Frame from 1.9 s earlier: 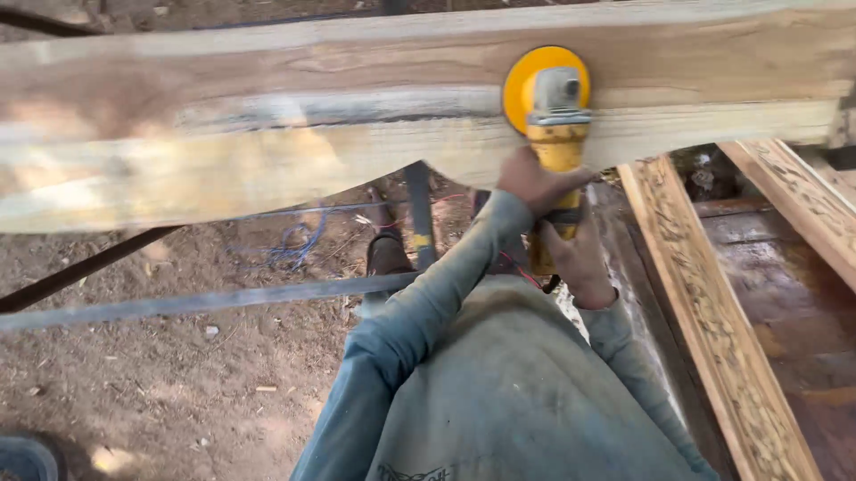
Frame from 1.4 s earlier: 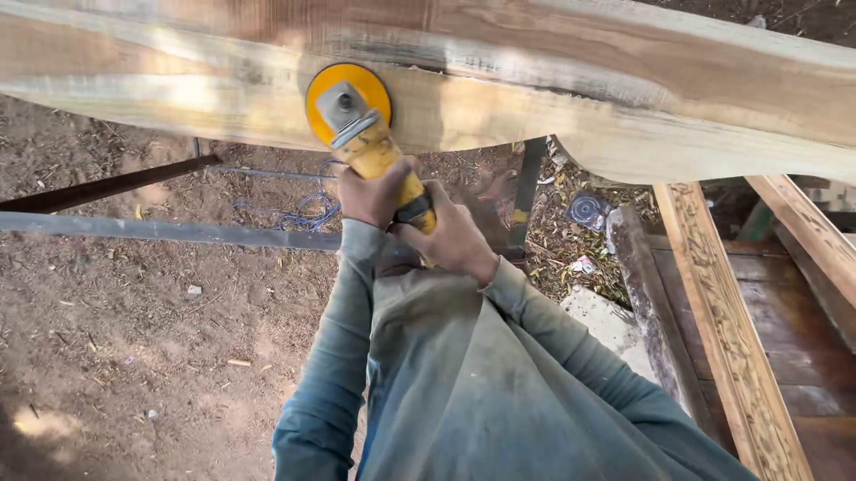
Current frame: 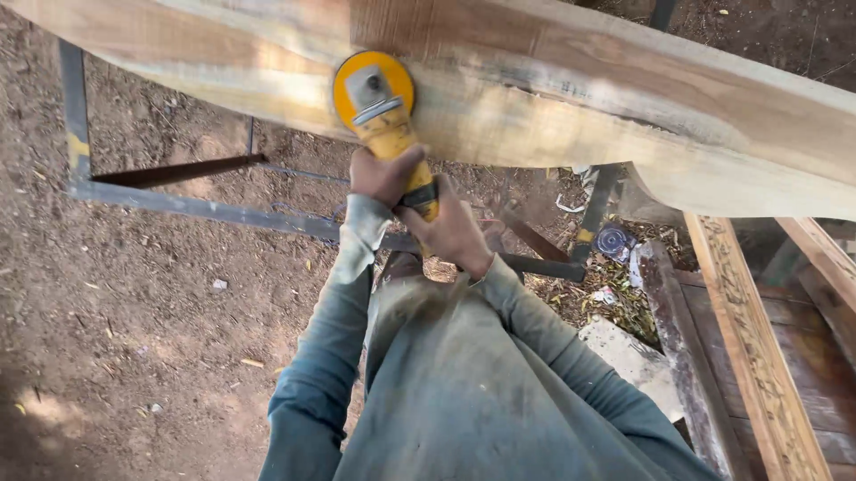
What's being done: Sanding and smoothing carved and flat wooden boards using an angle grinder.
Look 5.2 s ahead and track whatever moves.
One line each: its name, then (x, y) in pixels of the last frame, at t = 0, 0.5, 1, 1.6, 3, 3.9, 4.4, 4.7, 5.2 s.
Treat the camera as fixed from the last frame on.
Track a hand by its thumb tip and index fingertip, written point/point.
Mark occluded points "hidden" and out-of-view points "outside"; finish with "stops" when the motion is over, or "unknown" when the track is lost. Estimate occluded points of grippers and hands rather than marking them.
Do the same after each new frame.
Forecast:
yellow angle grinder: (388, 134) (530, 213) (630, 203) (228, 147) (115, 107) (127, 101) outside (99, 99) (53, 63)
left hand: (424, 149)/(417, 145) (562, 234)/(551, 222) (657, 241)/(624, 227) (274, 169)/(271, 161) (162, 128)/(169, 124) (138, 143)/(152, 126) outside/(2, 64) (112, 131)/(133, 127) (61, 96)/(88, 91)
right hand: (404, 208)/(429, 187) (525, 282)/(540, 256) (601, 264)/(613, 249) (258, 221)/(294, 189) (144, 196)/(183, 136) (92, 182)/(135, 158) outside (68, 167)/(113, 141) (31, 137)/(58, 126)

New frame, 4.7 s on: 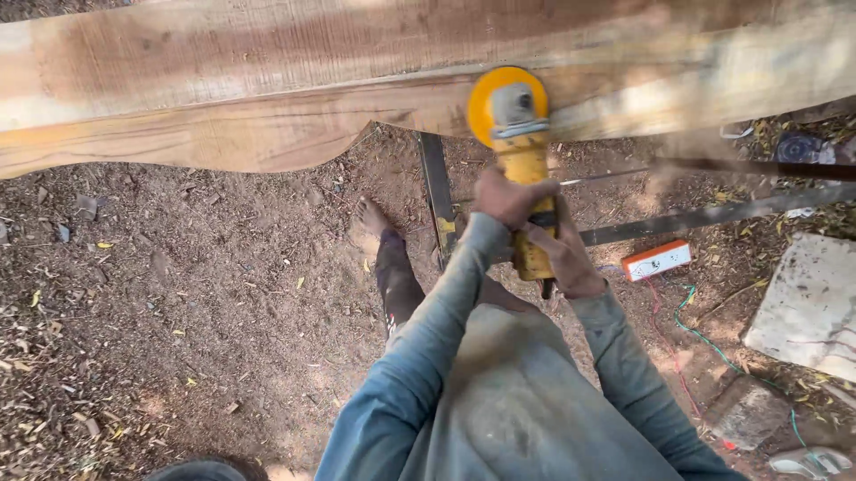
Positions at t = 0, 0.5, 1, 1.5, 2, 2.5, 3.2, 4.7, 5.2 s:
yellow angle grinder: (522, 160) (472, 145) (371, 155) (674, 123) (592, 169) (335, 177) (580, 204) (326, 204) (270, 199)
left hand: (554, 182)/(535, 177) (499, 169)/(480, 162) (408, 169)/(400, 159) (700, 151)/(675, 144) (613, 199)/(581, 173) (373, 189)/(367, 181) (597, 240)/(571, 227) (333, 234)/(330, 224) (295, 221)/(294, 215)
right hand: (529, 226)/(535, 193) (478, 213)/(478, 199) (396, 219)/(405, 175) (641, 202)/(647, 182) (570, 251)/(571, 226) (357, 237)/(364, 211) (556, 260)/(560, 240) (326, 270)/(328, 253) (269, 260)/(276, 236)

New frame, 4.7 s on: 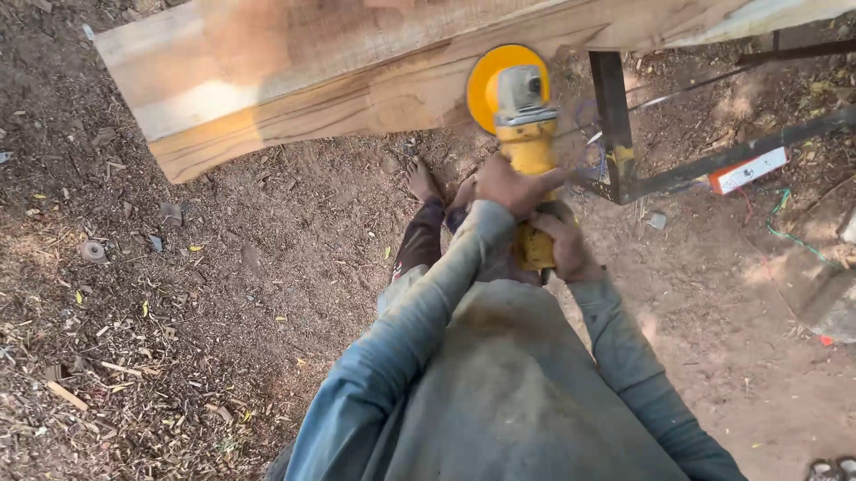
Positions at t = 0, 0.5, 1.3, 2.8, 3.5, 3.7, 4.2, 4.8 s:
yellow angle grinder: (528, 147) (483, 151) (367, 189) (287, 195) (287, 191) (218, 215) (301, 210) (469, 180)
left hand: (559, 174)/(533, 168) (513, 168)/(499, 164) (394, 214)/(386, 205) (321, 211)/(313, 196) (324, 208)/(324, 197) (256, 217)/(256, 211) (337, 218)/(331, 210) (501, 202)/(484, 192)
right hand: (535, 216)/(525, 200) (496, 213)/(489, 188) (364, 255)/(370, 225) (309, 262)/(318, 227) (326, 250)/(323, 234) (259, 265)/(259, 247) (331, 267)/(328, 243) (487, 241)/(483, 214)

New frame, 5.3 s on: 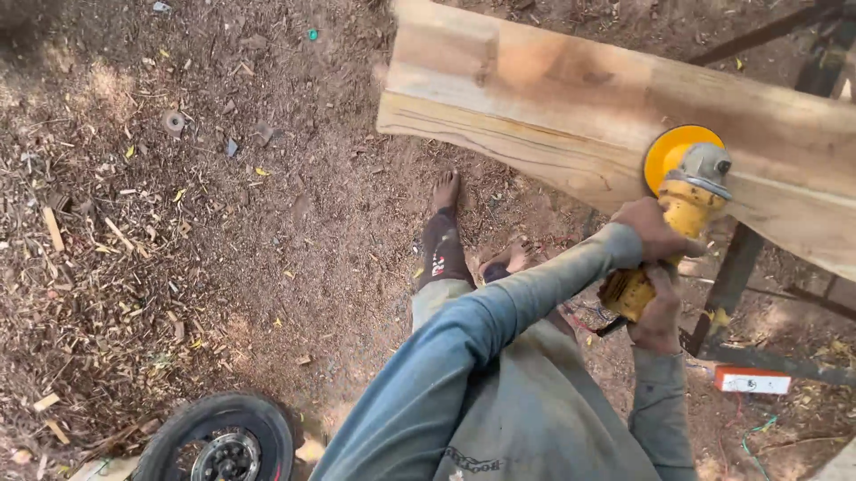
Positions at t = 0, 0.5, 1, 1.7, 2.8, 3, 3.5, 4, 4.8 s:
yellow angle grinder: (682, 216) (398, 137) (568, 141) (550, 152) (578, 90) (675, 114) outside (800, 186) (633, 162)
left hand: (691, 253)/(657, 234) (432, 154)/(424, 148) (582, 168)/(559, 162) (569, 178)/(543, 172) (607, 117)/(592, 110) (702, 144)/(686, 139) outside (822, 220)/(780, 208) (661, 188)/(643, 185)
right hand: (649, 265)/(640, 252) (414, 197)/(418, 177) (548, 195)/(544, 186) (531, 207)/(533, 189) (570, 152)/(583, 134) (666, 172)/(669, 158) (841, 261)/(843, 246) (772, 237)/(771, 219) (629, 223)/(638, 203)

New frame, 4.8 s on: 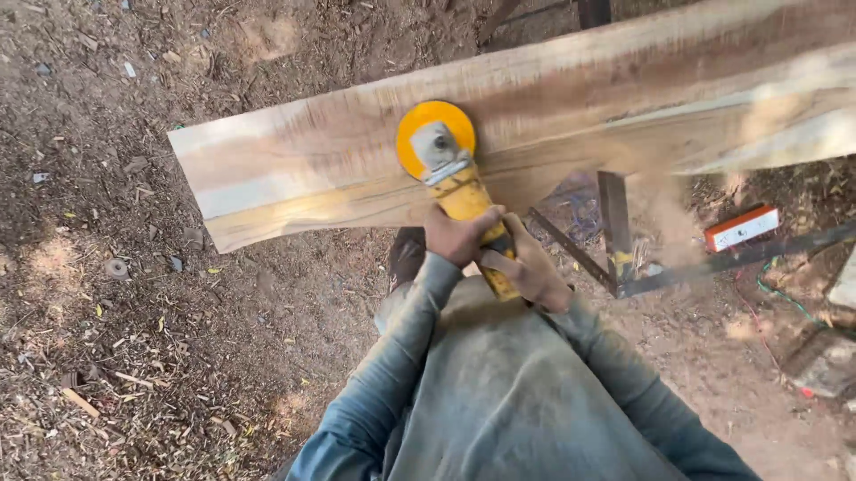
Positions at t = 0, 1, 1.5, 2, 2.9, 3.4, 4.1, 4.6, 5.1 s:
yellow angle grinder: (463, 195) (696, 167) (334, 245) (596, 167) (807, 139) (449, 144) outside outside (744, 17)
left hand: (496, 209)/(485, 206) (718, 196)/(676, 182) (376, 244)/(365, 238) (626, 190)/(612, 182) (825, 176)/(799, 165) (475, 161)/(465, 152) outside (842, 93)/outside (815, 58)/(822, 57)
right hand: (481, 257)/(487, 226) (672, 222)/(664, 210) (384, 287)/(395, 250) (605, 235)/(613, 202) (745, 205)/(755, 189) (489, 208)/(496, 178) outside outside unknown

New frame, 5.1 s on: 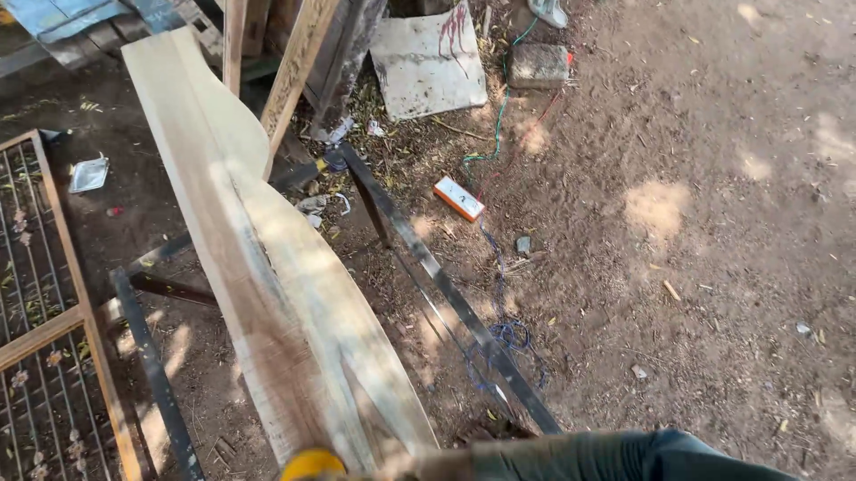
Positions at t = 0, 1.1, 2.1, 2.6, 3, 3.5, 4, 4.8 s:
yellow angle grinder: (314, 468) outside (262, 332) outside outside outside (421, 475) (309, 350)
left hand: (329, 378)/(326, 359) outside (278, 311)/(276, 319) outside outside outside (434, 445)/(424, 453) (332, 318)/(323, 328)

